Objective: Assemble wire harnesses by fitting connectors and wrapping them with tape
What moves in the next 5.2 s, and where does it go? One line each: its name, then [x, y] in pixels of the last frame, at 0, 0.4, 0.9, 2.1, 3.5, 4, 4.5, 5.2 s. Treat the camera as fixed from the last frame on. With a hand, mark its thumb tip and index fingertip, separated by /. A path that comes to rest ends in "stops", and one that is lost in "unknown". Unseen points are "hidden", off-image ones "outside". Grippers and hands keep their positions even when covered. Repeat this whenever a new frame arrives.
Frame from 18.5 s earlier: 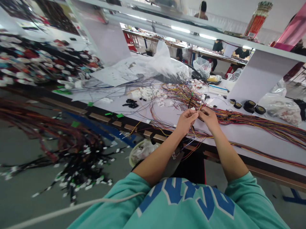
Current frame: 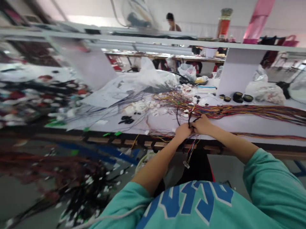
multicolored wire harness with white connectors: [190, 128] [189, 128] [187, 126] [186, 129] [190, 126] [191, 127] [183, 131] [187, 130]
left hand: [191, 129]/[190, 128] [191, 128]/[190, 130] [191, 129]/[189, 130] [192, 130]/[190, 131] [181, 176]/[173, 181] [173, 160]/[167, 159] [159, 119]/[158, 114] [154, 114]/[156, 110]
right hand: [194, 128]/[192, 126] [193, 127]/[191, 127] [191, 125]/[189, 126] [204, 106]/[204, 100] [187, 121]/[190, 124] [189, 122]/[193, 124] [171, 124]/[171, 106] [183, 125]/[184, 127]

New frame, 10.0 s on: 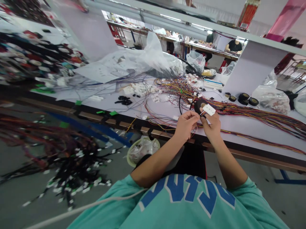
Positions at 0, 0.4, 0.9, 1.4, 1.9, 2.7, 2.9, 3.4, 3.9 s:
black tape roll: [201, 107] [196, 105] [205, 128] [203, 131] [204, 128] [193, 111] [192, 111] [192, 112] [204, 127]
left hand: [201, 116]/[198, 119] [202, 118]/[198, 119] [204, 121]/[199, 117] [204, 124]/[201, 120] [202, 124]/[200, 126] [199, 120]/[201, 121] [198, 120]/[201, 121] [193, 104]/[200, 118] [205, 138]/[200, 122]
right hand: [202, 117]/[197, 112] [200, 117]/[197, 113] [202, 113]/[202, 113] [206, 112]/[204, 115] [206, 110]/[204, 114] [199, 117]/[203, 116] [201, 116]/[202, 117] [202, 115]/[205, 117] [204, 116]/[209, 116]

